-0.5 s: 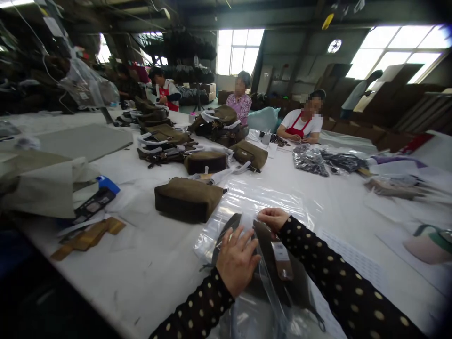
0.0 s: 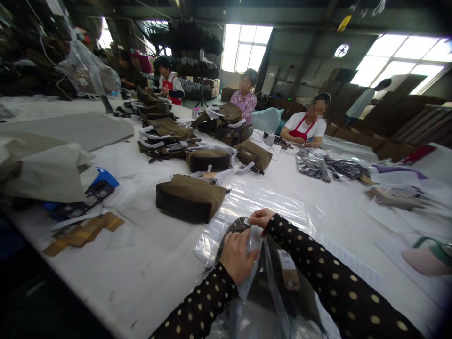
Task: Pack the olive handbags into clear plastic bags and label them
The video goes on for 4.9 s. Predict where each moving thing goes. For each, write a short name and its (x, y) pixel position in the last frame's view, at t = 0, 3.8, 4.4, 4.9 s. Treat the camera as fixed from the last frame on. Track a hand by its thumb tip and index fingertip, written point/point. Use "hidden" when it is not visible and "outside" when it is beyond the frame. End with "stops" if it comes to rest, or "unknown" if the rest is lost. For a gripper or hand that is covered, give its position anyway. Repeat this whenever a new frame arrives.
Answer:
olive handbag with wrapped handles: (268, 281) hidden outside outside
clear plastic bag: (263, 292) outside outside outside
left hand: (258, 250)/(252, 233) outside/(288, 309) (222, 315)/(226, 287) (191, 301)/(193, 284)
right hand: (246, 220)/(250, 222) outside outside unknown

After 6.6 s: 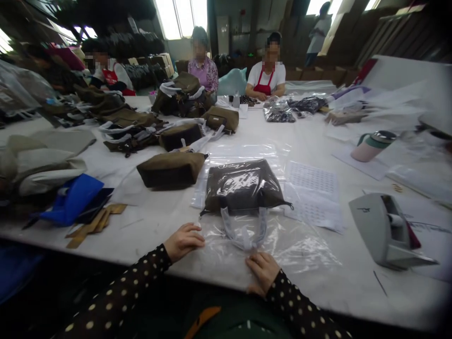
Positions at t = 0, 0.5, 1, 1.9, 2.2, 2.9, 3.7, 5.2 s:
olive handbag with wrapped handles: (244, 186) (246, 198) (246, 195) (248, 193) (251, 194) (244, 195) (253, 199) (243, 212)
clear plastic bag: (249, 212) (252, 222) (256, 224) (254, 216) (260, 223) (251, 220) (253, 215) (244, 222)
left hand: (200, 246)/(204, 248) (225, 206)/(225, 208) (247, 223)/(245, 209) (250, 219)/(246, 206) (247, 222)/(239, 208) (246, 224)/(243, 209) (234, 263)/(239, 261) (222, 219)/(226, 222)
right hand: (244, 291)/(244, 260) (241, 263)/(238, 272) (257, 289)/(252, 278) (423, 266)/(428, 279) (372, 244)/(377, 254) (250, 195)/(256, 186) (296, 246)/(289, 240) (269, 248)/(273, 245)

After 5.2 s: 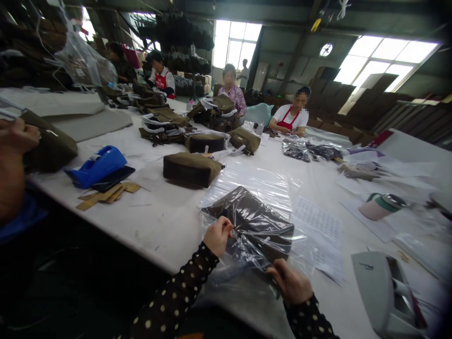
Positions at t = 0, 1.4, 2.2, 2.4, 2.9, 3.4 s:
olive handbag with wrapped handles: (252, 226) (249, 225) (245, 217) (246, 217) (251, 225) (244, 229)
clear plastic bag: (251, 235) (245, 236) (241, 226) (241, 226) (248, 233) (243, 238)
left hand: (234, 225)/(234, 230) (233, 243)/(233, 226) (235, 242)/(229, 221) (235, 241)/(230, 221) (234, 242)/(230, 223) (232, 246)/(228, 226)
right hand: (270, 269)/(273, 269) (267, 257)/(272, 256) (444, 328)/outside outside (312, 251)/(318, 260) (230, 227)/(231, 218)

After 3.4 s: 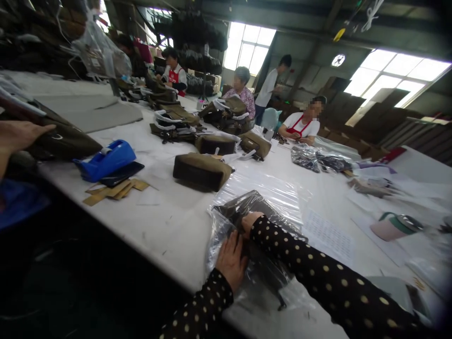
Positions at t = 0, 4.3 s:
olive handbag with wrapped handles: (202, 172) (285, 246)
left hand: (243, 257)/(241, 235) (323, 190)/(313, 190)
right hand: (242, 237)/(244, 227) (362, 283)/(367, 256)

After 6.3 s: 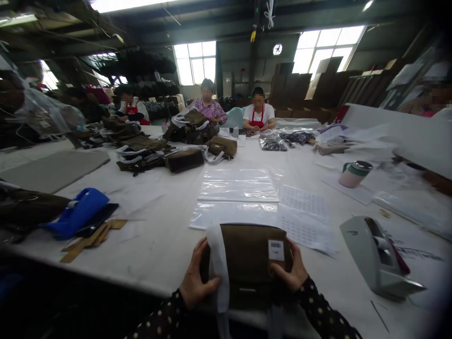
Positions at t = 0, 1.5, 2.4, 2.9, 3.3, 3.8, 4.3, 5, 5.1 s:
olive handbag with wrapped handles: (246, 264) (253, 277) (254, 274) (247, 263) stops
clear plastic bag: (237, 202) (237, 202) (237, 202) (237, 202) (236, 197) (237, 197) (235, 195) (236, 192) (238, 191)
left hand: (214, 278)/(205, 243) (232, 223)/(233, 221) (245, 224)/(243, 209) (172, 201)/(170, 202) (224, 220)/(222, 215) (223, 214)/(221, 216) (252, 208)/(252, 204) (232, 220)/(230, 218) (232, 211)/(229, 215)
right hand: (273, 264)/(286, 240) (247, 258)/(246, 235) (248, 255)/(247, 234) (273, 226)/(273, 208) (254, 226)/(251, 219) (251, 222)/(252, 222) (251, 223)/(253, 222) (258, 205)/(258, 206) (253, 220)/(254, 217)

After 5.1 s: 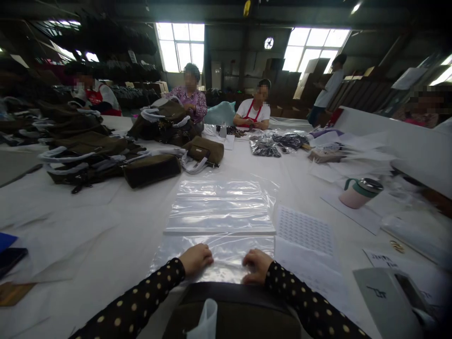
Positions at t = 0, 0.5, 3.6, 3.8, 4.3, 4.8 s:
olive handbag with wrapped handles: (233, 314) (233, 314) (244, 338) (242, 320) outside outside
clear plastic bag: (220, 240) (218, 248) outside outside outside outside
left hand: (212, 259)/(208, 265) (181, 247)/(190, 244) unknown
right hand: (243, 273)/(244, 265) (249, 236)/(247, 239) outside outside unknown

